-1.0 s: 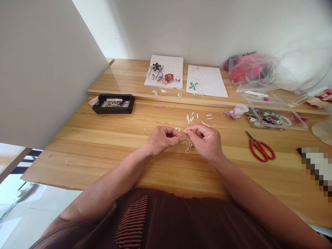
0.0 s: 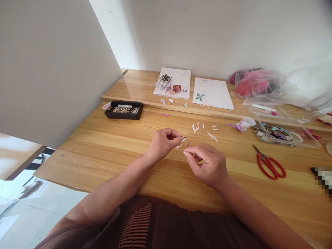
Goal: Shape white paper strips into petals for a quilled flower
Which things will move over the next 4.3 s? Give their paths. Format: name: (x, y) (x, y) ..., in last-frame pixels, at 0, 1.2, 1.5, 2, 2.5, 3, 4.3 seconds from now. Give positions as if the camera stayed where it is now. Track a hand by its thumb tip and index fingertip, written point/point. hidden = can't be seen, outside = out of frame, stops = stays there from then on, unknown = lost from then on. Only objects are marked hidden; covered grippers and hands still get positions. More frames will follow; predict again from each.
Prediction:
curved pink-and-white wrapped strip: (188, 141) (186, 137) (190, 149) (192, 144) (186, 137) (197, 157) (197, 156)
left hand: (185, 138)/(181, 139) (183, 134)/(179, 135) (188, 146)/(184, 146) (189, 141)/(186, 143) (183, 134)/(179, 136) (193, 152)/(189, 153) (192, 152)/(191, 153)
right hand: (188, 153)/(186, 156) (185, 151)/(187, 156) (192, 147)/(191, 150) (189, 142)/(191, 144) (184, 151)/(185, 156) (194, 141)/(195, 146) (196, 140)/(195, 145)

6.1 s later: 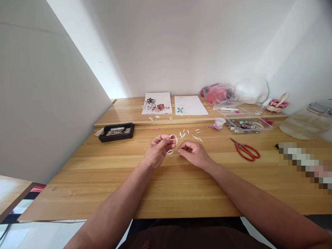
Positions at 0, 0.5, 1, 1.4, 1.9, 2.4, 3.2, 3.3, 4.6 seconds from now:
curved pink-and-white wrapped strip: (176, 138) (169, 132) (161, 128) stops
left hand: (171, 137)/(169, 140) (166, 133)/(164, 137) (159, 129)/(157, 131) stops
right hand: (178, 150)/(180, 153) (181, 153)/(178, 151) (181, 153)/(178, 150) (187, 146)/(184, 145) (189, 146)/(184, 147) (189, 147)/(186, 146) (190, 143)/(187, 142) (188, 146)/(185, 143) (194, 143)/(190, 143)

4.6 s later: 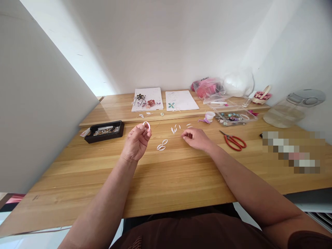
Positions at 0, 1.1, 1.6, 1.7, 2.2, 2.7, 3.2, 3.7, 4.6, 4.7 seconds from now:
curved pink-and-white wrapped strip: (148, 124) (172, 138) (174, 139) (174, 138) (174, 138) (169, 139) stops
left hand: (146, 125)/(145, 126) (168, 138)/(167, 142) (169, 138)/(168, 142) (169, 138)/(169, 142) (169, 137)/(168, 141) (170, 138)/(170, 142) (170, 139)/(170, 141) (168, 137)/(169, 139) (165, 137)/(170, 140) (164, 135)/(169, 140)
right hand: (185, 138)/(182, 138) (178, 140)/(174, 124) (168, 146)/(168, 129) (168, 146)/(168, 129) (167, 145)/(168, 132) (169, 137)/(171, 140) (171, 137)/(175, 140) stops

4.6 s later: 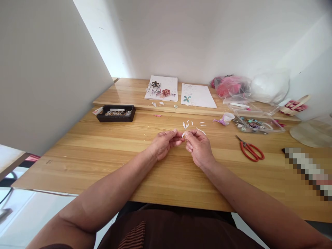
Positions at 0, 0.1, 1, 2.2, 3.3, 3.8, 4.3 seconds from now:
left hand: (177, 130)/(182, 134) (176, 128)/(181, 135) (183, 133)/(183, 133) (184, 135)/(182, 134) (184, 134)/(180, 136) (179, 129)/(177, 133) (176, 128)/(173, 131)
right hand: (185, 131)/(189, 136) (185, 132)/(188, 136) (185, 131)/(189, 136) (185, 132)/(189, 136) (183, 132)/(187, 136) (179, 137)/(180, 140) (177, 140)/(181, 144)

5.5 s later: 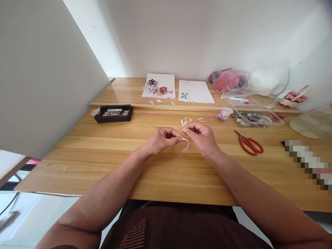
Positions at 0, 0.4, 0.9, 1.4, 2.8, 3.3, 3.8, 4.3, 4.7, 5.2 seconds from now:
curved pink-and-white wrapped strip: (188, 143) (185, 133) (180, 130) (181, 129) (181, 124) (182, 125) (180, 126) (180, 132) (188, 144) (183, 127)
left hand: (183, 139)/(181, 140) (180, 130)/(178, 132) (177, 128)/(173, 131) (178, 129)/(174, 132) (175, 125)/(171, 129) (174, 124)/(171, 128) (175, 125)/(170, 128) (177, 129)/(173, 133) (183, 140)/(178, 141) (176, 126)/(172, 130)
right hand: (183, 130)/(185, 131) (179, 136)/(183, 138) (181, 130)/(183, 130) (184, 131)/(182, 131) (183, 131)/(185, 125) (175, 136)/(177, 139) (179, 140)/(179, 143) (184, 137)/(179, 135) (185, 131)/(184, 132) (177, 137)/(181, 140)

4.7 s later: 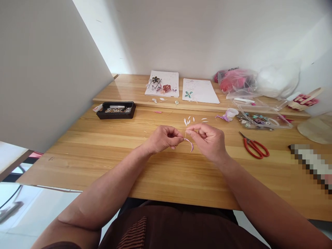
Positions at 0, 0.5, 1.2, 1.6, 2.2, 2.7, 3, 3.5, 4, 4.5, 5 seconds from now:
curved pink-and-white wrapped strip: (191, 144) (187, 127) (188, 138) (191, 142) (189, 131) (182, 127) (182, 132) (191, 139) (184, 126) (180, 127) (188, 144)
left hand: (186, 140)/(181, 141) (180, 125)/(175, 129) (182, 135)/(178, 137) (185, 138)/(180, 140) (182, 128)/(177, 132) (177, 125)/(173, 127) (179, 131)/(176, 132) (185, 136)/(181, 137) (178, 124)/(173, 127) (175, 126)/(173, 127) (182, 139)/(180, 141)
right hand: (188, 131)/(187, 132) (180, 137)/(184, 140) (189, 131)/(188, 132) (188, 130)/(187, 132) (183, 134)/(187, 137) (178, 140)/(179, 145) (182, 137)/(183, 141) (183, 132)/(186, 135) (178, 137)/(181, 141) (175, 141)/(177, 146) (187, 132)/(186, 135)

